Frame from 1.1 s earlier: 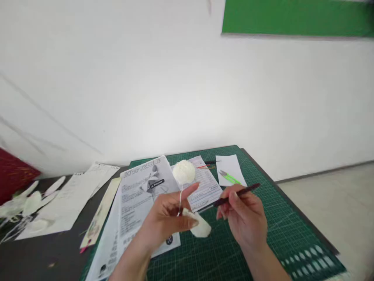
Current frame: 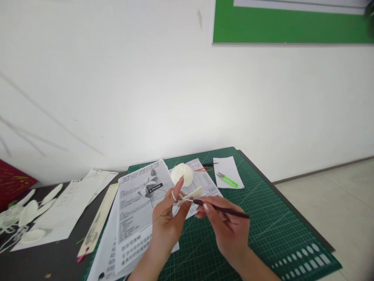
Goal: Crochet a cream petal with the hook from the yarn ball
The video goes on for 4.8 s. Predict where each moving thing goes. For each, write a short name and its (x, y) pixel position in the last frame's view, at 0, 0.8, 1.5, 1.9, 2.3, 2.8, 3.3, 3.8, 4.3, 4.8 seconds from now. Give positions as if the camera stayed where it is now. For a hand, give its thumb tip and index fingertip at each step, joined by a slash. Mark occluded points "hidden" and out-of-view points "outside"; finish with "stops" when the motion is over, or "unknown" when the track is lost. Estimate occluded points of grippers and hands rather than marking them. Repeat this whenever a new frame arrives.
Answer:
dark-handled crochet hook: (217, 208) (218, 206) (221, 201) (210, 195) (210, 196) (212, 208) (216, 207) (220, 205) (220, 203) (209, 196)
cream crocheted petal: (192, 195) (191, 213) (188, 233) (191, 207) (186, 198) (187, 201) (187, 211) (183, 219) (178, 229) (188, 213)
left hand: (189, 202)/(182, 180) (185, 210)/(181, 179) (184, 225)/(188, 192) (188, 210)/(193, 189) (188, 199)/(191, 186) (189, 197)/(179, 176) (185, 202)/(183, 178) (183, 209)/(183, 184) (178, 220)/(185, 189) (193, 209)/(190, 183)
right hand: (206, 206)/(203, 200) (216, 208)/(214, 205) (221, 198)/(217, 199) (209, 193)/(205, 191) (206, 193)/(201, 190) (201, 205)/(198, 197) (208, 207)/(206, 203) (217, 205)/(215, 202) (221, 204)/(217, 203) (209, 193)/(205, 192)

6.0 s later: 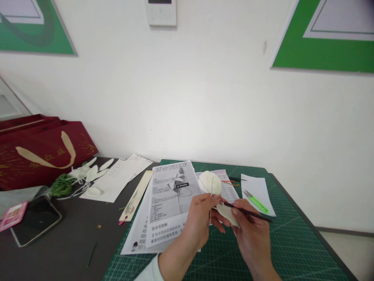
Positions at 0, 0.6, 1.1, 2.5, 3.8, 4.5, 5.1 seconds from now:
dark-handled crochet hook: (244, 211) (248, 209) (252, 212) (250, 204) (241, 204) (264, 210) (269, 219)
left hand: (222, 194)/(228, 203) (212, 195)/(219, 186) (216, 191)/(224, 184) (231, 201)/(220, 180) (229, 203)/(217, 182) (234, 204)/(218, 180) (230, 206)/(218, 182)
right hand: (233, 210)/(236, 206) (237, 206)/(241, 205) (240, 208)/(242, 208) (249, 201)/(246, 198) (246, 201)/(239, 200) (265, 210)/(257, 209) (261, 218)/(255, 214)

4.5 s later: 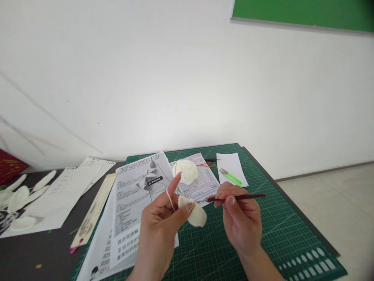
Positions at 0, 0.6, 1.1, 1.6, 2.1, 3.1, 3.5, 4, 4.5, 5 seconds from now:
dark-handled crochet hook: (230, 198) (235, 208) (228, 232) (209, 239) (213, 234) (205, 234) (217, 231) (238, 212) (213, 194) (215, 193)
cream crocheted petal: (194, 212) (193, 209) (191, 202) (188, 199) (191, 201) (188, 196) (185, 195) (189, 223) (194, 215) (195, 209)
left hand: (197, 201)/(181, 175) (195, 202)/(181, 177) (190, 201)/(185, 181) (189, 198)/(184, 179) (190, 196)/(173, 167) (187, 193)/(172, 166) (188, 193)/(177, 165) (191, 217)/(183, 217) (192, 212)/(188, 183) (192, 204)/(190, 182)
right hand: (231, 197)/(223, 199) (228, 208)/(220, 207) (214, 221)/(205, 217) (201, 233)/(191, 223) (206, 229)/(195, 222) (202, 237)/(188, 223) (211, 226)/(197, 221) (233, 216)/(221, 216) (213, 188)/(207, 190) (216, 189)/(210, 187)

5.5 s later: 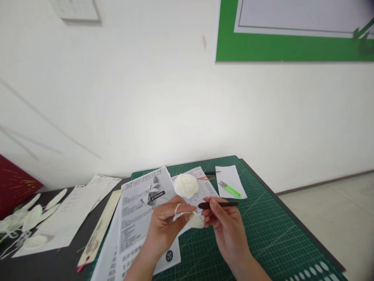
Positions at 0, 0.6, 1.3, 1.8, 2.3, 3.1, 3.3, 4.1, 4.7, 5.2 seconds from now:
dark-handled crochet hook: (214, 205) (215, 224) (218, 213) (221, 212) (221, 213) (222, 217) (223, 218) (212, 202) (211, 200) (211, 199)
cream crocheted petal: (195, 220) (193, 208) (191, 216) (188, 226) (183, 241) (178, 255) (177, 257) (195, 218) (188, 219) (193, 221)
left hand: (192, 215)/(197, 208) (192, 208)/(180, 187) (188, 209)/(180, 186) (186, 218)/(184, 193) (181, 231)/(190, 200) (176, 242)/(192, 209) (176, 245)/(192, 211) (198, 215)/(199, 198) (197, 212)/(193, 187) (199, 214)/(196, 190)
right hand: (211, 201)/(205, 199) (206, 222)/(203, 212) (216, 215)/(213, 209) (220, 215)/(218, 212) (222, 212)/(217, 212) (223, 221)/(218, 221) (224, 222)/(218, 223) (211, 198)/(205, 199) stops

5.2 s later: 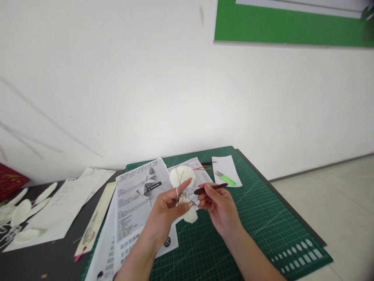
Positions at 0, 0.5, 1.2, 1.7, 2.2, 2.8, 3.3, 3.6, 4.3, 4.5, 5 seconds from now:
dark-handled crochet hook: (207, 189) (207, 189) (209, 191) (208, 189) (205, 190) (211, 207) (209, 199) (206, 193) (202, 196) (204, 196) (201, 199)
cream crocheted petal: (189, 211) (192, 209) (189, 203) (190, 206) (187, 199) (188, 205) (186, 206) (186, 208) (187, 213) (189, 213) (186, 228)
left hand: (195, 204)/(192, 181) (195, 202)/(189, 181) (191, 200)/(183, 177) (190, 200)/(182, 175) (189, 201)/(184, 180) (189, 198)/(184, 176) (186, 197)/(181, 176) (188, 198)/(181, 177) (186, 205)/(182, 192) (189, 207)/(184, 192) (185, 213)/(182, 208)
right hand: (206, 186)/(201, 188) (207, 186)/(202, 185) (209, 187)/(203, 186) (208, 186)/(203, 186) (205, 186)/(200, 186) (203, 206)/(200, 202) (207, 201)/(204, 197) (208, 192)/(203, 190) (206, 195)/(201, 192) (207, 195)/(202, 192) (204, 196)/(199, 195)

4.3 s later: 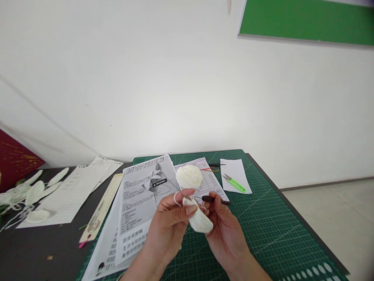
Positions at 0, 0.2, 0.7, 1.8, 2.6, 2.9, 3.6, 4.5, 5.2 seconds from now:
dark-handled crochet hook: (213, 199) (215, 200) (212, 202) (235, 201) (241, 212) (247, 228) (217, 247) (198, 221) (199, 220)
cream crocheted petal: (198, 217) (200, 217) (197, 233) (193, 225) (194, 224) (195, 220) (196, 205) stops
left hand: (197, 208)/(193, 193) (200, 210)/(196, 193) (196, 217)/(193, 211) (200, 213)/(192, 179) (201, 211)/(194, 181) (201, 209)/(195, 183) (195, 206)/(189, 179) (192, 200)/(174, 171) (194, 201)/(180, 168)
right hand: (217, 198)/(212, 195) (218, 198)/(213, 195) (216, 200)/(209, 198) (236, 198)/(228, 201) (236, 211)/(227, 210) (227, 224)/(218, 220) (209, 245)/(201, 234) (208, 241)/(194, 231) (211, 247)/(193, 230)

